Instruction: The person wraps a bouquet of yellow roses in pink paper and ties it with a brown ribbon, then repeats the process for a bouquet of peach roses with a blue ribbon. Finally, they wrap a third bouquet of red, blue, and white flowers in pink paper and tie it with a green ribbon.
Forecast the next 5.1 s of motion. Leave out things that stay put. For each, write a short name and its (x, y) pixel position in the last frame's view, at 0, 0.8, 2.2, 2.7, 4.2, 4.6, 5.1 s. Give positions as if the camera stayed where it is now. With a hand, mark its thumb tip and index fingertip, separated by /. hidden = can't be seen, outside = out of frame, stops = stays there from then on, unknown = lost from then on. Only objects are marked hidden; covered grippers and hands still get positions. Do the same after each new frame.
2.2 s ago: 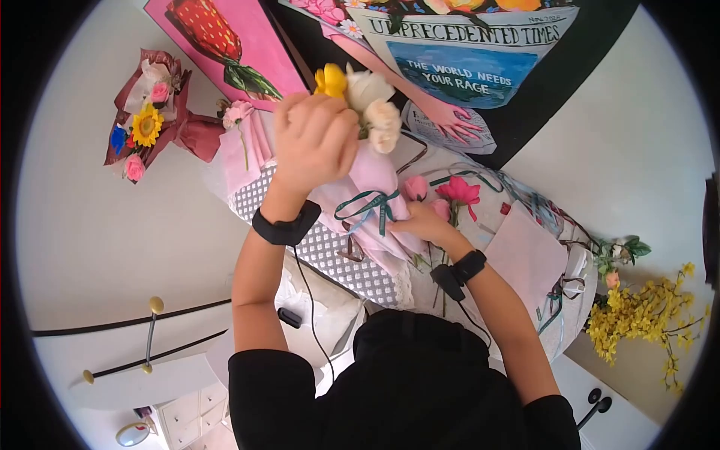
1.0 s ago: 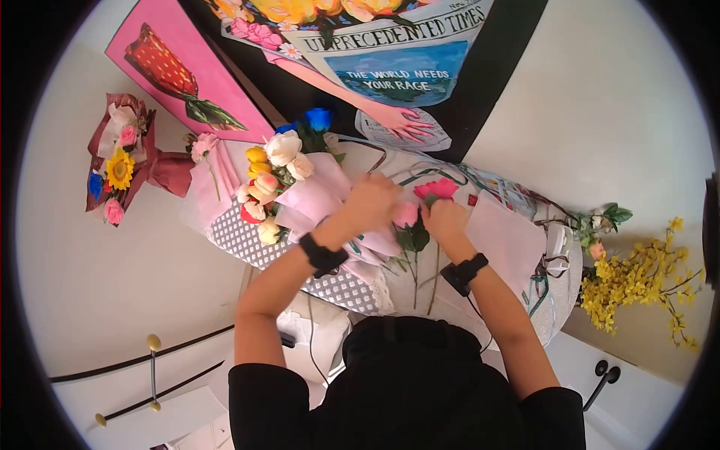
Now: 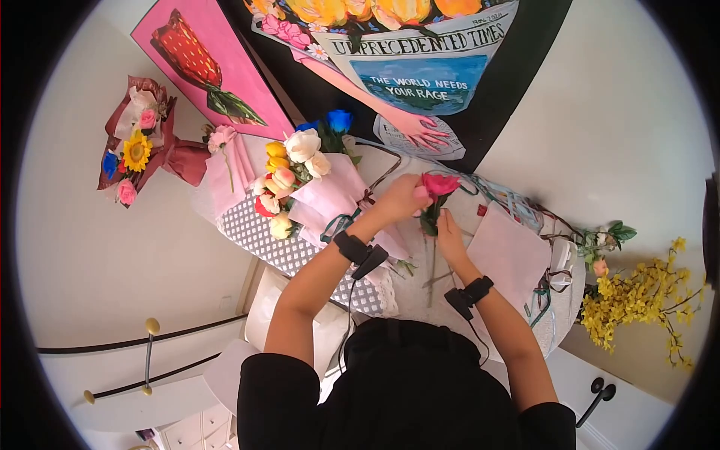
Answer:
bunch of pink and magenta flowers: (433, 196) (462, 176) (504, 196) (542, 195) (460, 207) stops
pink wrapping paper sheet: (509, 252) (509, 252) (477, 268) (482, 261) (498, 271) (503, 263) (519, 249)
left hand: (431, 205)/(424, 194) (452, 166)/(442, 163) (472, 228)/(467, 215) (460, 241)/(462, 235) (477, 252)/(483, 267) (479, 236)/(492, 246) (484, 221)/(498, 231)
right hand: (433, 214)/(435, 214) (465, 201)/(452, 199) (500, 223)/(499, 218) (528, 219)/(529, 220) (491, 251)/(490, 240) (494, 252)/(492, 240) (550, 252)/(532, 251)

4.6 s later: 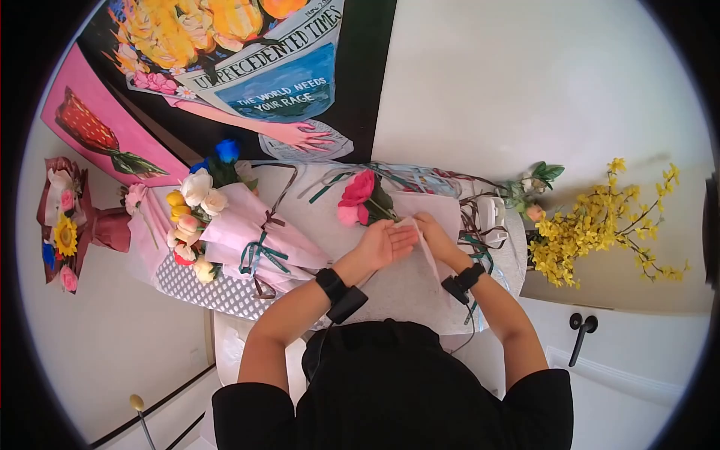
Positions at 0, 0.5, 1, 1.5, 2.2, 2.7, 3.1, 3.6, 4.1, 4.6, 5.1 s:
pink wrapping paper sheet: (428, 240) (439, 221) (432, 226) (423, 232) (425, 230) (422, 233) (421, 238) (420, 238) (422, 235) (425, 235) (426, 230)
left hand: (392, 221)/(409, 227) (393, 206)/(411, 211) (399, 222)/(398, 198) (398, 229)/(408, 222) (386, 233)/(393, 233) (376, 236)/(378, 237) (383, 244)/(394, 238) (393, 245)/(387, 240) (400, 236)/(394, 231) (429, 221)/(430, 197) (433, 223)/(432, 210)
right hand: (413, 232)/(407, 222) (471, 215)/(453, 220) (460, 235)/(449, 217) (429, 274)/(424, 236) (451, 275)/(446, 267) (452, 301)/(454, 295) (447, 297)/(448, 293) (432, 274)/(442, 273) (436, 266)/(434, 242) (425, 282)/(418, 257) (426, 282)/(413, 259)

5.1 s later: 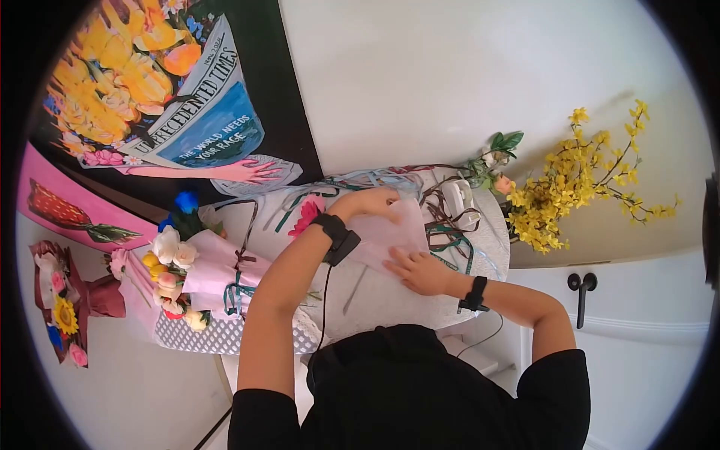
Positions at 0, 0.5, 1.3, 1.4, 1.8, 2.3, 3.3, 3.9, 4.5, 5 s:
pink wrapping paper sheet: (391, 233) (387, 253) (384, 271) (384, 271) (381, 269) (376, 267) (377, 266) (377, 265) (358, 268) (345, 266)
left hand: (398, 224)/(395, 210) (369, 250)/(382, 243) (356, 261)/(381, 262) (354, 261)/(379, 266) (352, 259)/(376, 269) (345, 255)/(369, 267) (345, 258)/(368, 268) (344, 258)/(368, 267) (345, 262)/(365, 262) (325, 257)/(345, 237)
right hand: (407, 283)/(387, 263) (416, 286)/(397, 273) (444, 289)/(437, 281) (446, 290)/(440, 282) (429, 281)/(412, 269) (436, 285)/(418, 271) (409, 275)/(415, 272) (415, 279)/(429, 291) (377, 287)/(370, 256) (370, 291)/(355, 263)

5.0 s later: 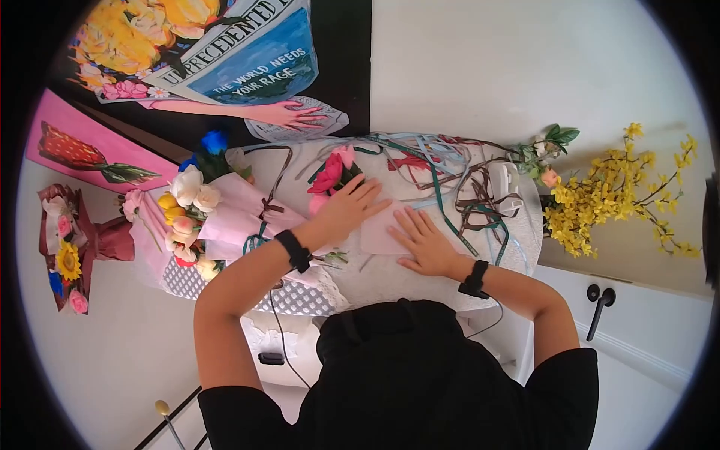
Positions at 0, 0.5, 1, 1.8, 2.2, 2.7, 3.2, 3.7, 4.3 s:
bunch of pink and magenta flowers: (333, 175) (333, 175) (332, 176) (329, 176) (327, 179) (334, 192) (331, 192) (330, 183) (330, 189)
pink wrapping paper sheet: (380, 231) (383, 231) (394, 208) (399, 207) (398, 204) (398, 204) (395, 205) (399, 216) (409, 220)
left hand: (361, 217)/(386, 199) (367, 212)/(373, 201) (367, 200)/(366, 198) (372, 201)/(362, 200) (368, 184)/(369, 180) (361, 161)/(359, 157) (356, 175)/(354, 169) (389, 203)/(406, 185) (374, 227)/(392, 212)
right hand: (401, 261)/(392, 228) (405, 259)/(395, 226) (415, 228)/(412, 225) (420, 220)/(417, 222) (420, 222)/(416, 221) (420, 222)/(420, 218) (420, 220)/(419, 215) (418, 220)/(409, 199) (444, 241)/(436, 217)

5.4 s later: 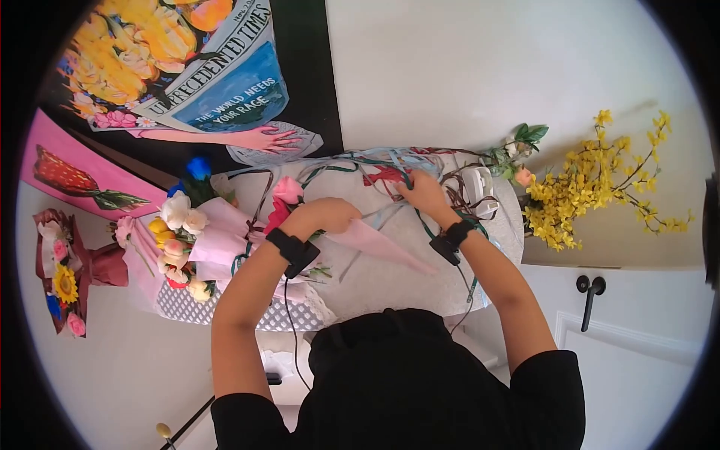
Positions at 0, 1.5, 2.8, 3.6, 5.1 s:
bunch of pink and magenta flowers: (287, 202) (328, 175) stops
pink wrapping paper sheet: (371, 240) (372, 235) (376, 247) (374, 257) (369, 254)
dark green ribbon: (408, 186) (363, 240) (371, 222) (359, 230) (367, 247)
left hand: (343, 224)/(350, 224) (360, 252)/(357, 245) (364, 234)/(362, 232) (364, 192)/(373, 192) (355, 235)/(362, 224)
right hand: (400, 184)/(414, 185) (368, 239)/(367, 240) (378, 226)/(382, 235) (364, 232)/(354, 235) (372, 245)/(366, 239)

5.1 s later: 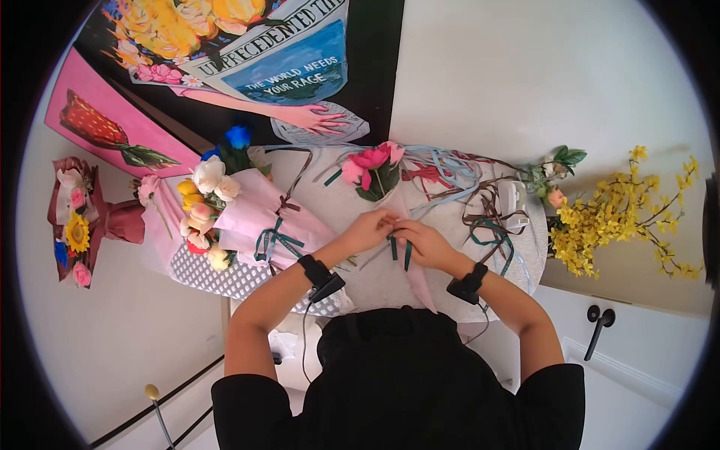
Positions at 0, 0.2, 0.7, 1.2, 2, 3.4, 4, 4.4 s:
left hand: (386, 228)/(395, 218) (385, 228)/(389, 217) (380, 227)/(386, 222) (366, 242)/(371, 234) (381, 250)/(393, 237) (383, 239)/(386, 235) (391, 233)/(399, 227) (394, 239)/(398, 231)
right hand: (403, 240)/(398, 233) (407, 249)/(399, 242) (407, 242)/(399, 236) (425, 235)/(424, 240) (411, 230)/(412, 225) (401, 239)/(403, 238) (400, 237)/(401, 235) (398, 233)/(402, 236)

